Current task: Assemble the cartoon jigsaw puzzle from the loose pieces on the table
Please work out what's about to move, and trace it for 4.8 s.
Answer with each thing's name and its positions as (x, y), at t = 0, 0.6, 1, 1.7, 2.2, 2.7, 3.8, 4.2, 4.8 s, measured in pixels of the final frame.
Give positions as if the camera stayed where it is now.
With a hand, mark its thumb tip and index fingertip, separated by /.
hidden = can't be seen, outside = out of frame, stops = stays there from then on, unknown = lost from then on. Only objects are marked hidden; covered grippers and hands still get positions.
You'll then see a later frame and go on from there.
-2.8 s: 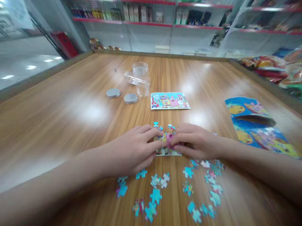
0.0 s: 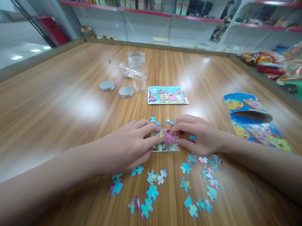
right hand: (178, 142)/(173, 137) (175, 143)/(175, 140) (176, 143)/(185, 143) (175, 142)/(173, 140) (175, 145)/(173, 138) (177, 143)/(176, 140) (177, 139)/(173, 139) (176, 139)/(173, 138) (176, 138)/(172, 136)

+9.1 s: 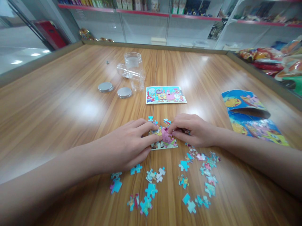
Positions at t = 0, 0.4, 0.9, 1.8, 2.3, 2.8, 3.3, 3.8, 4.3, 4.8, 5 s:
pink jigsaw piece: (167, 134) (167, 134) (167, 134) (172, 131) (174, 122) (177, 122) (171, 135) stops
right hand: (175, 134)/(170, 136) (174, 134)/(170, 135) (174, 134)/(170, 133) (177, 130)/(173, 129) (177, 122)/(176, 120) (178, 123)/(176, 122) (175, 137)/(175, 136) (177, 137)/(172, 135) (177, 138)/(174, 136) stops

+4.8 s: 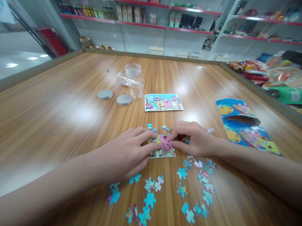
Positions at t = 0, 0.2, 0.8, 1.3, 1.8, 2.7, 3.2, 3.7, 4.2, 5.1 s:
blue jigsaw piece with red and white stripes: (166, 129) (166, 129) (166, 129) (166, 129) (166, 129) (166, 129) (168, 129) (171, 129) stops
right hand: (173, 144)/(172, 144) (173, 143)/(172, 143) (177, 138)/(173, 138) (178, 142)/(173, 145) (179, 142)/(176, 147) (180, 143)/(174, 148) (176, 132)/(166, 130) (176, 129)/(175, 131) (189, 152)/(194, 148) (185, 156)/(193, 149)

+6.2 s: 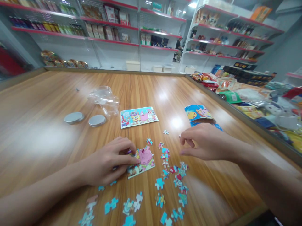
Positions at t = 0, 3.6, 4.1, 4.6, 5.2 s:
right hand: (181, 152)/(186, 147) (213, 159)/(212, 155) (169, 147)/(163, 143) (168, 153)/(165, 153) (168, 170)/(167, 169)

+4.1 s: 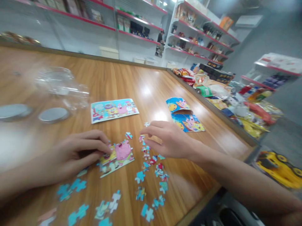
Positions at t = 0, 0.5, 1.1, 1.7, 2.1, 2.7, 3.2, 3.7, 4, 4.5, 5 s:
left hand: (101, 152)/(113, 155) (102, 153)/(112, 156) (102, 153)/(111, 155) (101, 154)/(112, 155) (104, 153)/(114, 154) (104, 153)/(115, 155) (91, 131)/(98, 130) (90, 130)/(97, 128) stops
right hand: (148, 138)/(143, 135) (149, 145)/(146, 144) (149, 161)/(147, 161) (160, 164)/(159, 165) unknown

